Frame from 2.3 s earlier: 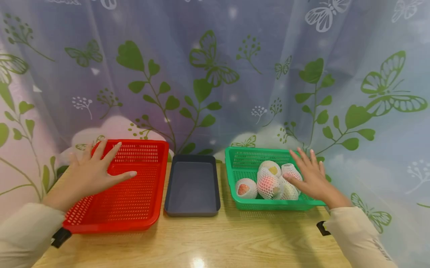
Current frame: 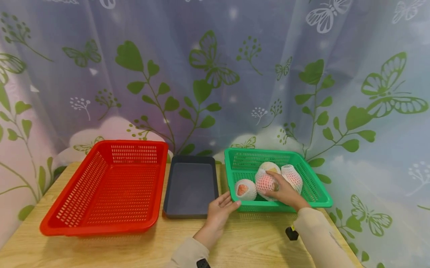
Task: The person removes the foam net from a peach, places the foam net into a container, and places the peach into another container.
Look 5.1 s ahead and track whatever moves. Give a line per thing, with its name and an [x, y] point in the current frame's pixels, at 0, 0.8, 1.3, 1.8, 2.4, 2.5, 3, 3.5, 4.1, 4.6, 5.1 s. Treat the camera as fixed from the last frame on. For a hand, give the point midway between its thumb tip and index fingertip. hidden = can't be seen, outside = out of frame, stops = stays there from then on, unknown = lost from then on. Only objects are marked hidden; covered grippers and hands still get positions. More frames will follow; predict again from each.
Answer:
pink peach: [267, 185] [266, 184] [266, 184] [266, 184] [270, 178] [269, 177] [259, 176] [238, 183] [215, 202] [201, 224] [196, 230]
white foam net: [265, 184] [265, 182] [264, 183] [265, 182] [268, 176] [268, 176] [257, 173] [236, 180] [212, 200] [198, 222] [194, 228]
left hand: [233, 193] [234, 194] [234, 194] [233, 194] [233, 194] [233, 194] [224, 187] [211, 186] [199, 194] [189, 212] [186, 221]
right hand: [262, 178] [261, 179] [262, 179] [263, 178] [266, 174] [265, 173] [255, 171] [237, 178] [214, 196] [201, 216] [198, 224]

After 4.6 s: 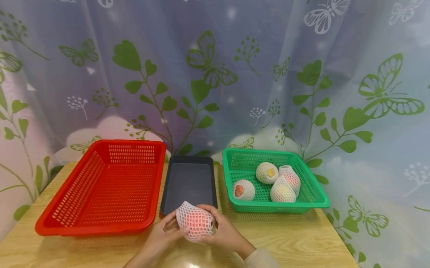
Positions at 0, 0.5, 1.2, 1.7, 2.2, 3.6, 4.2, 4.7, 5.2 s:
pink peach: [198, 224] [193, 230] stops
white foam net: [195, 222] [191, 228] stops
left hand: [186, 212] [183, 221] [183, 221] [184, 222] [185, 222] [184, 213] [180, 201] [160, 201] [158, 202]
right hand: [198, 217] [195, 224] [195, 224] [196, 226] [197, 226] [199, 220] [219, 202] [236, 202] [238, 204]

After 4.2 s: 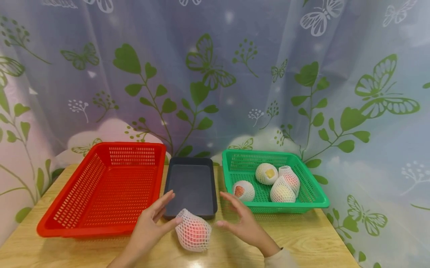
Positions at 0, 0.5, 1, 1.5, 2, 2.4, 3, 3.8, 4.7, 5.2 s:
pink peach: [195, 233] [195, 233] [195, 233] [195, 233] [195, 233] [195, 233] [194, 232] [195, 231] [208, 211] [210, 210]
white foam net: [193, 231] [193, 231] [193, 231] [193, 231] [193, 231] [192, 231] [192, 230] [193, 229] [204, 210] [206, 209]
left hand: [180, 201] [160, 202] [158, 202] [172, 204] [189, 207] [193, 212] [189, 218] [189, 217] [194, 201] [184, 195]
right hand: [219, 203] [235, 203] [238, 204] [232, 204] [220, 208] [208, 217] [199, 224] [198, 222] [209, 204] [211, 201]

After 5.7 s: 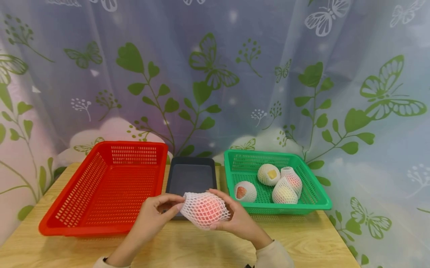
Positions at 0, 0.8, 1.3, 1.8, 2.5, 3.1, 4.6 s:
pink peach: [209, 211] [207, 212] [206, 211] [203, 211] [199, 211] [198, 210] [190, 204]
left hand: [186, 199] [188, 205] [193, 205] [194, 205] [195, 207] [195, 205] [190, 198]
right hand: [210, 202] [210, 204] [211, 203] [211, 202] [212, 203] [213, 201] [218, 196]

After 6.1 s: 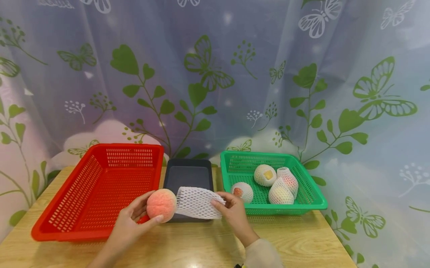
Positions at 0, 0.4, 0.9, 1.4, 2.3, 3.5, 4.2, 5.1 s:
pink peach: [161, 205] [153, 205] [134, 203] [114, 200] [111, 203] [107, 205] [101, 205] [100, 205]
white foam net: [198, 203] [188, 204] [183, 204] stops
left hand: [163, 200] [154, 198] [136, 196] [119, 194] [117, 196] [111, 195] [106, 194] [116, 184]
right hand: [212, 195] [201, 194] [195, 193] [195, 196] [195, 197] [194, 195] [195, 188] [202, 176]

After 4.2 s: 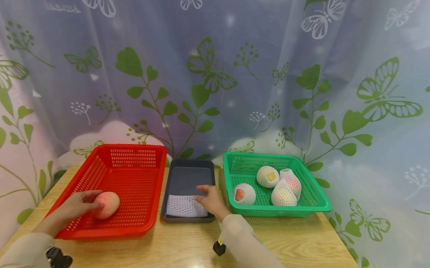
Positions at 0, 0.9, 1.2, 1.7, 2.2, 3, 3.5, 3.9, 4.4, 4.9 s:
left hand: [110, 194] [119, 184] [133, 179] [150, 178] [169, 182] [203, 190] [221, 195] [229, 198] stops
right hand: [197, 189] [204, 176] [210, 174] [225, 174] [241, 174] [247, 184] [245, 186] [243, 186] [239, 187] [240, 189]

